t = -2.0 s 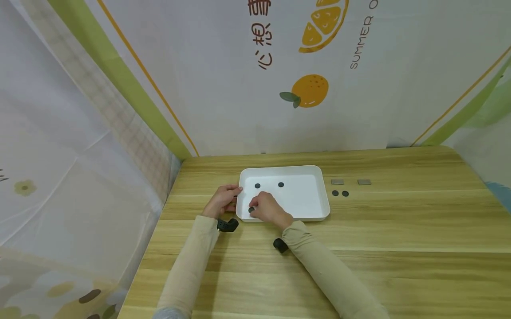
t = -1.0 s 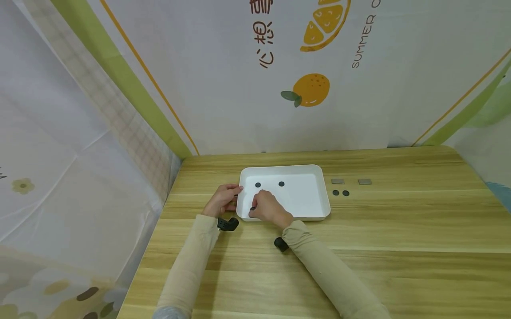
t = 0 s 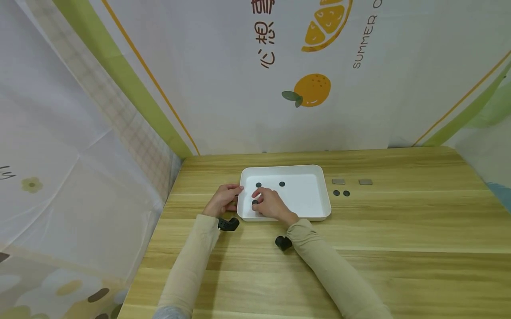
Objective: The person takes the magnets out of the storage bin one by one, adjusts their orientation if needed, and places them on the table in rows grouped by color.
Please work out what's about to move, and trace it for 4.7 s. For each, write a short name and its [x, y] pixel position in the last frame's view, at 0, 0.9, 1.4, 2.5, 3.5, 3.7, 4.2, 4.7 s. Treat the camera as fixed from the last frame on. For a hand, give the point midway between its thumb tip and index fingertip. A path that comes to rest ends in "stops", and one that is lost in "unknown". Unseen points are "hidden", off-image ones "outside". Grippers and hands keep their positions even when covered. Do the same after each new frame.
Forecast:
dark round magnet: [255, 202] [269, 194] [283, 186] [309, 178] [345, 177] [352, 178] [359, 184] [359, 188]
right hand: [249, 204] [263, 196] [276, 188] [303, 178] [339, 177] [346, 178] [354, 184] [353, 188]

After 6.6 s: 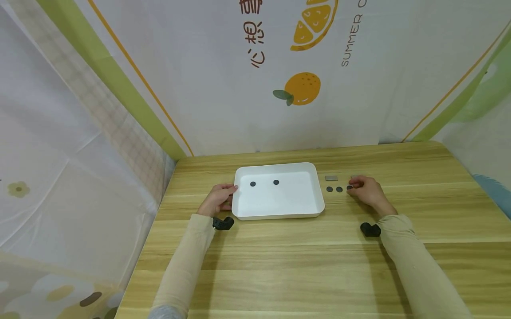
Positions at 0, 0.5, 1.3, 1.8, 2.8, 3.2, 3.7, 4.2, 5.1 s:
right hand: [345, 186] [338, 179] [285, 180] [275, 184] [271, 185] [271, 186] stops

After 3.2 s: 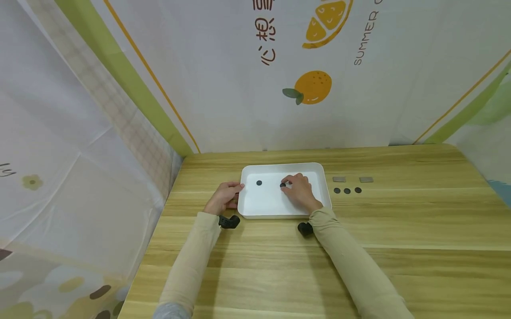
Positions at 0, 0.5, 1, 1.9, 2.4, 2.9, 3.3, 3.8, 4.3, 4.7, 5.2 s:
dark round magnet: [283, 185] [283, 186] [284, 187] [284, 186] [286, 185] [288, 184] [290, 183] [294, 181] [299, 177] [306, 176] [317, 175]
right hand: [278, 186] [278, 188] [280, 189] [280, 188] [282, 186] [283, 186] [286, 185] [289, 182] [293, 179] [300, 177] [312, 176]

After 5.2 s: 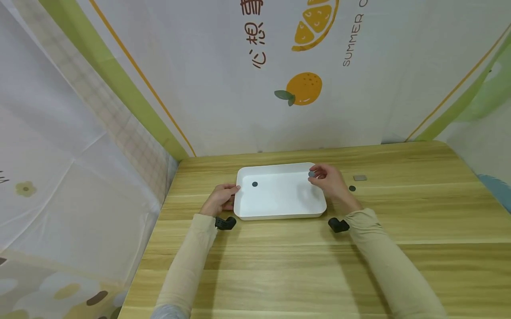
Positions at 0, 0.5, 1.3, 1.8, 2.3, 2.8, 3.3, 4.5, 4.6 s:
dark round magnet: [311, 175] [326, 174] [348, 175] [357, 178] [362, 182] [362, 184] stops
right hand: [306, 176] [321, 175] [343, 175] [353, 178] [358, 182] [358, 184] stops

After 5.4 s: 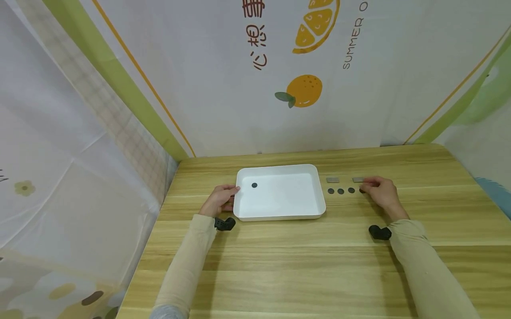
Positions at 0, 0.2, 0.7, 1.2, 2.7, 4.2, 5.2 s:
dark round magnet: [254, 185] [254, 185] [254, 185] [254, 185] [254, 185] [262, 193] [265, 196]
right hand: [359, 183] [356, 179] [334, 169] [303, 171] [249, 187] [258, 196] [261, 198]

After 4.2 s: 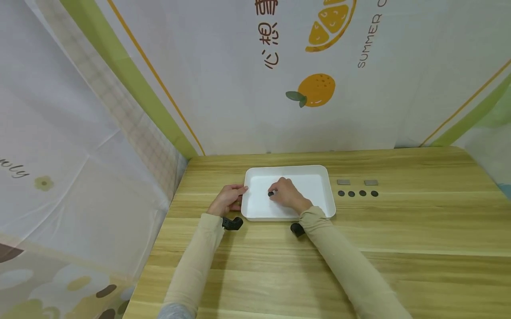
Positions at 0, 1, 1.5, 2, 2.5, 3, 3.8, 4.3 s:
dark round magnet: [271, 193] [274, 197] [276, 198] [276, 196] [279, 193] [283, 190] [303, 179] [322, 175]
right hand: [266, 196] [270, 199] [272, 201] [272, 198] [274, 194] [277, 193] [296, 181] [316, 178]

